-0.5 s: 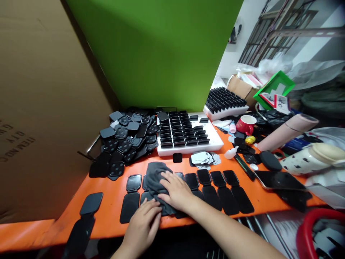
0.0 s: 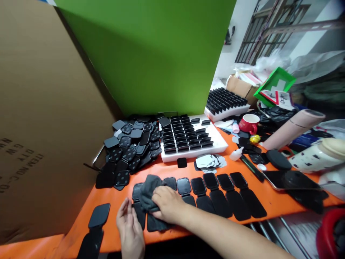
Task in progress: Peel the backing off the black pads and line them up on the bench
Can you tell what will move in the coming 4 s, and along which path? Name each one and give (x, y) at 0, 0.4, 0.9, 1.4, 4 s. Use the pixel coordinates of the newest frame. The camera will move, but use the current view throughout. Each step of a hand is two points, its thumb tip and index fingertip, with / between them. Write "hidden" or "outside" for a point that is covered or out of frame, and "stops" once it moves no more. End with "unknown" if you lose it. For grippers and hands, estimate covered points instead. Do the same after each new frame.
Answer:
gray cloth: (151, 193) (135, 194) (133, 243) (158, 244) (234, 224)
left hand: (128, 214)/(127, 201) (116, 212)/(115, 199) (124, 195)/(132, 187) (155, 205)/(154, 189) (156, 200)/(159, 193)
right hand: (149, 214)/(151, 198) (132, 214)/(136, 199) outside/(139, 249) (175, 252)/(164, 237) (250, 232)/(238, 220)

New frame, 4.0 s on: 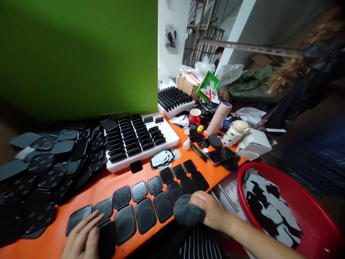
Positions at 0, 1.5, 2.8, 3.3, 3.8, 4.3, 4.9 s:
gray cloth: (187, 210) (180, 130) stops
black hinged pad: (195, 175) (195, 177) (201, 173) (170, 197) (152, 182) (154, 110) (144, 113)
black hinged pad: (184, 180) (184, 180) (179, 186) hidden hidden hidden hidden
left hand: (96, 230)/(102, 218) (134, 219)/(134, 207) (199, 205)/(194, 182) (162, 187)/(170, 184) (147, 183)/(149, 176) (145, 184)/(146, 174) (133, 161)/(134, 149)
right hand: (198, 211)/(188, 205) (191, 166)/(186, 157) (196, 170)/(197, 167) (162, 188)/(159, 182) (163, 183)/(155, 178) (156, 112)/(155, 111) (142, 113)/(143, 113)

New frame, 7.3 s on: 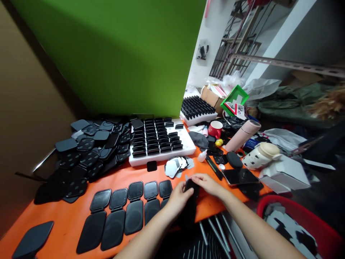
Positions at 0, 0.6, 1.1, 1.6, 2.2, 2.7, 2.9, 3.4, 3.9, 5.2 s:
black hinged pad: (190, 201) (184, 216) (190, 206) (203, 198) (193, 189) (177, 193) (176, 188) (181, 126) hidden hidden
black hinged pad: hidden hidden hidden (188, 202) (188, 209) (187, 203) (186, 200) (185, 193) (185, 193) (189, 200)
pale backing sheet: (188, 178) (190, 162) (185, 161) stops
left hand: (193, 188)/(193, 186) (187, 203)/(187, 194) (192, 195)/(192, 188) (185, 185)/(184, 176) (193, 205)/(193, 200) (182, 189)/(184, 185) (175, 183)/(178, 179) (159, 166)/(159, 153) (152, 156)/(151, 142) (194, 221)/(181, 188)
right hand: (192, 178)/(189, 180) (193, 156)/(191, 161) (190, 187)/(194, 190) (203, 177)/(203, 178) (191, 185)/(193, 186) (175, 217)/(173, 192) (187, 197)/(189, 184) (184, 130)/(182, 127) unknown

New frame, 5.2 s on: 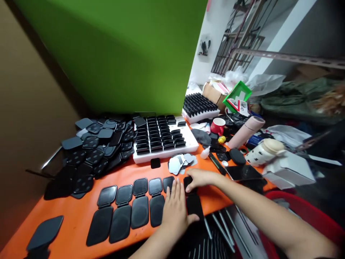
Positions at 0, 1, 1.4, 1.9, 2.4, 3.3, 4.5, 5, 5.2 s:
black hinged pad: (192, 198) (179, 167) (172, 122) (172, 125) hidden hidden hidden hidden hidden
black hinged pad: (169, 187) (169, 187) (169, 187) (169, 187) (172, 203) (167, 198) (173, 126) stops
left hand: (198, 218)/(184, 186) (177, 172)/(178, 173) (154, 152)/(155, 143) (153, 153)/(155, 142) (167, 214)/(163, 187) unknown
right hand: (188, 195)/(187, 183) (184, 168)/(180, 164) (175, 121)/(175, 121) (170, 127)/(171, 126) (167, 179)/(166, 173) (165, 205)/(163, 185) (176, 124)/(176, 125) (172, 129)/(174, 129) (172, 127)/(173, 127)

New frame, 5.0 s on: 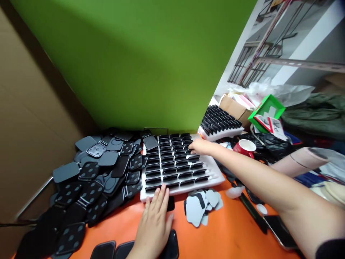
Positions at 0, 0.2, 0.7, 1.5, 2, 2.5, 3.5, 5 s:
black hinged pad: (171, 246) (171, 246) outside outside (187, 223) (192, 186) (186, 185) (196, 158)
left hand: (166, 212)/(169, 191) (166, 216)/(169, 194) outside/(159, 257) outside/(179, 258) (187, 232)/(188, 217) (189, 192)/(195, 187) (185, 189)/(185, 182) (178, 185)/(183, 180)
right hand: (190, 153)/(192, 152) (190, 151)/(192, 150) outside/(165, 239) outside (203, 161)/(198, 158) (197, 153)/(198, 152) (196, 158)/(194, 157) (199, 155)/(197, 156)

